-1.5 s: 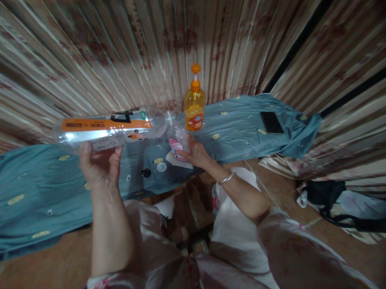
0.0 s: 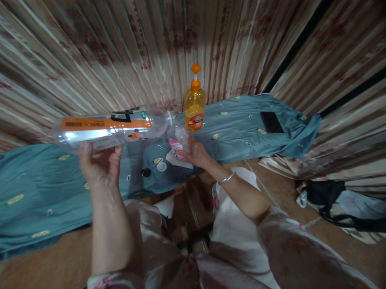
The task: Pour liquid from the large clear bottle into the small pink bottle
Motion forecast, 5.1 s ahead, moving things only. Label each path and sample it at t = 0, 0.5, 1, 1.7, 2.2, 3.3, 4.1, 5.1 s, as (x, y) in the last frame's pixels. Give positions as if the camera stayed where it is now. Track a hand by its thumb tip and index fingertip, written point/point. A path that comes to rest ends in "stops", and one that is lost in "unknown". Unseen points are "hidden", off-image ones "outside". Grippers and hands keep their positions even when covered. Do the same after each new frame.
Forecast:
large clear bottle with orange label: (109, 128) (109, 129) (115, 128) (122, 131) (123, 130) (121, 130) stops
left hand: (92, 143)/(99, 132) (92, 142)/(97, 130) (93, 140)/(94, 133) (95, 143)/(96, 139) (96, 143)/(97, 142) (96, 143)/(98, 140) (95, 143)/(99, 144) (94, 142)/(97, 141)

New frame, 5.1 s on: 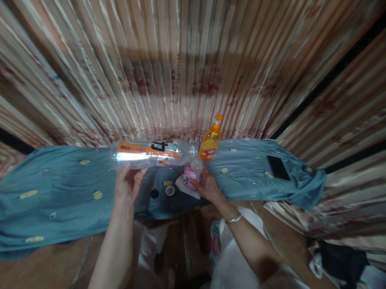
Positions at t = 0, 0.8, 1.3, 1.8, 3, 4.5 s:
left hand: (133, 160)/(131, 158) (134, 159)/(132, 153) (135, 158)/(129, 151) (133, 158)/(130, 156) (132, 158)/(127, 148) (131, 157)/(127, 147)

